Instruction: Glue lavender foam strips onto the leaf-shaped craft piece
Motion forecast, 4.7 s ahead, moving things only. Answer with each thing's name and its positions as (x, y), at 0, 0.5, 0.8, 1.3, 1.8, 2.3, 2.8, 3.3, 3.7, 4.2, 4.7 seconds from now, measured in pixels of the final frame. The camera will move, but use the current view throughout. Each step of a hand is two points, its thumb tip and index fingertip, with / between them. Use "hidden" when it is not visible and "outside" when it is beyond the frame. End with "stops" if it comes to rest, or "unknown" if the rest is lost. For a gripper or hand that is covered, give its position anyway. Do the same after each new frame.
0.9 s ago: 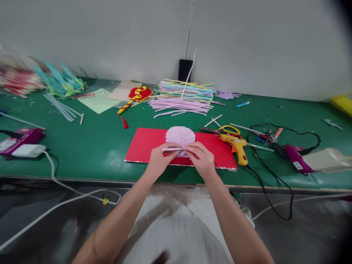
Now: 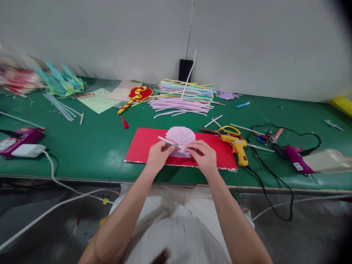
short lavender strip: (167, 141) (168, 143) (170, 143) (166, 138) (182, 156) (184, 155) (184, 155) (181, 150) stops
short lavender strip: (188, 147) (187, 151) (187, 151) (197, 144) (189, 148) (188, 154) (187, 152) (186, 148) (184, 147) (184, 148) (184, 151)
left hand: (177, 145)/(177, 145) (178, 150)/(178, 148) (179, 152)/(179, 152) (177, 144)/(176, 147) (182, 155)/(178, 162) (184, 159)/(182, 167) (184, 156)/(182, 164) (183, 154)/(181, 161) (182, 152)/(179, 162) (182, 155)/(177, 162) (182, 156)/(176, 163)
right hand: (188, 148)/(184, 148) (187, 151)/(183, 151) (188, 152)/(183, 153) (195, 144)/(196, 140) (190, 142)/(191, 143) (189, 145)/(191, 147) (187, 146)/(188, 137) (185, 147)/(186, 143) (184, 146)/(184, 143) (183, 150)/(183, 142) (183, 151)/(185, 145)

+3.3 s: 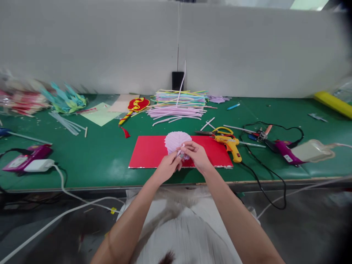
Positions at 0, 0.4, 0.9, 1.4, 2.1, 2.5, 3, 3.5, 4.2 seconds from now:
right hand: (182, 149)/(183, 146) (181, 149)/(181, 147) (180, 152)/(181, 145) (180, 153)/(182, 147) (179, 154)/(181, 149) (180, 153)/(178, 148) (179, 153)/(178, 152) (182, 151)/(181, 150) (185, 148)/(183, 148)

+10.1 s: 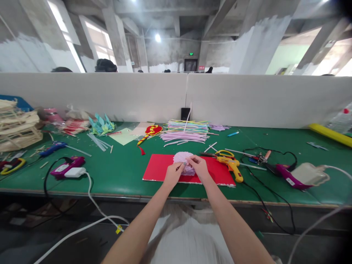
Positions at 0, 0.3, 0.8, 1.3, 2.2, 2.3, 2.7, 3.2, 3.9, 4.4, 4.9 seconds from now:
left hand: (184, 164)/(184, 171) (184, 165)/(184, 172) (184, 165)/(183, 173) (184, 165)/(184, 173) (187, 169)/(188, 167) (187, 168)/(187, 163) (186, 166)/(185, 163) (184, 165)/(187, 165) (185, 165)/(185, 172) (184, 165)/(186, 173) (185, 166)/(186, 169)
right hand: (187, 159)/(188, 163) (186, 160)/(186, 161) (186, 160)/(186, 160) (186, 160)/(187, 161) (189, 157)/(191, 162) (190, 156)/(192, 161) (189, 157)/(191, 161) (189, 158)/(192, 161) (193, 156)/(195, 160) (193, 156)/(195, 160) (189, 159)/(192, 162)

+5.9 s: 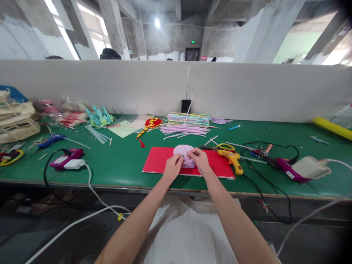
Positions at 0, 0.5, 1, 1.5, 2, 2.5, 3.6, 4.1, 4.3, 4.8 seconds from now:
short lavender strip: (188, 155) (189, 154) (188, 154) (191, 152) (194, 152) (191, 151) (188, 154) (188, 154) (188, 155) (191, 153)
right hand: (187, 152)/(190, 156) (190, 150)/(190, 153) (189, 150)/(189, 153) (195, 147)/(194, 149) (199, 146)/(196, 149) (194, 147)/(192, 146) (186, 153)/(187, 155) (187, 153)/(189, 154) (187, 152)/(188, 154) (194, 148)/(195, 154)

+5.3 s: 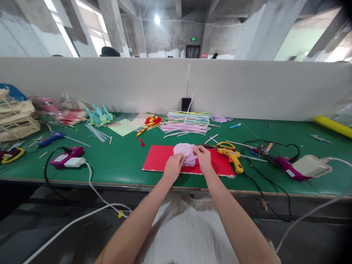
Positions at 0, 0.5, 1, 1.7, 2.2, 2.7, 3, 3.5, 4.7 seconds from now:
short lavender strip: hidden hidden hidden hidden hidden (181, 150) (173, 147) stops
left hand: (184, 157)/(184, 163) (184, 158)/(184, 164) (184, 157)/(184, 163) (185, 158)/(185, 165) (184, 157)/(186, 159) (180, 155)/(183, 158) (177, 152)/(179, 154) (176, 151)/(178, 155) (178, 154)/(179, 154)
right hand: (193, 146)/(195, 153) (193, 146)/(195, 153) (194, 146)/(195, 153) (192, 147)/(193, 152) (190, 147)/(192, 153) (190, 147)/(191, 152) (191, 147)/(192, 152) (192, 146)/(193, 151) (184, 154)/(186, 156)

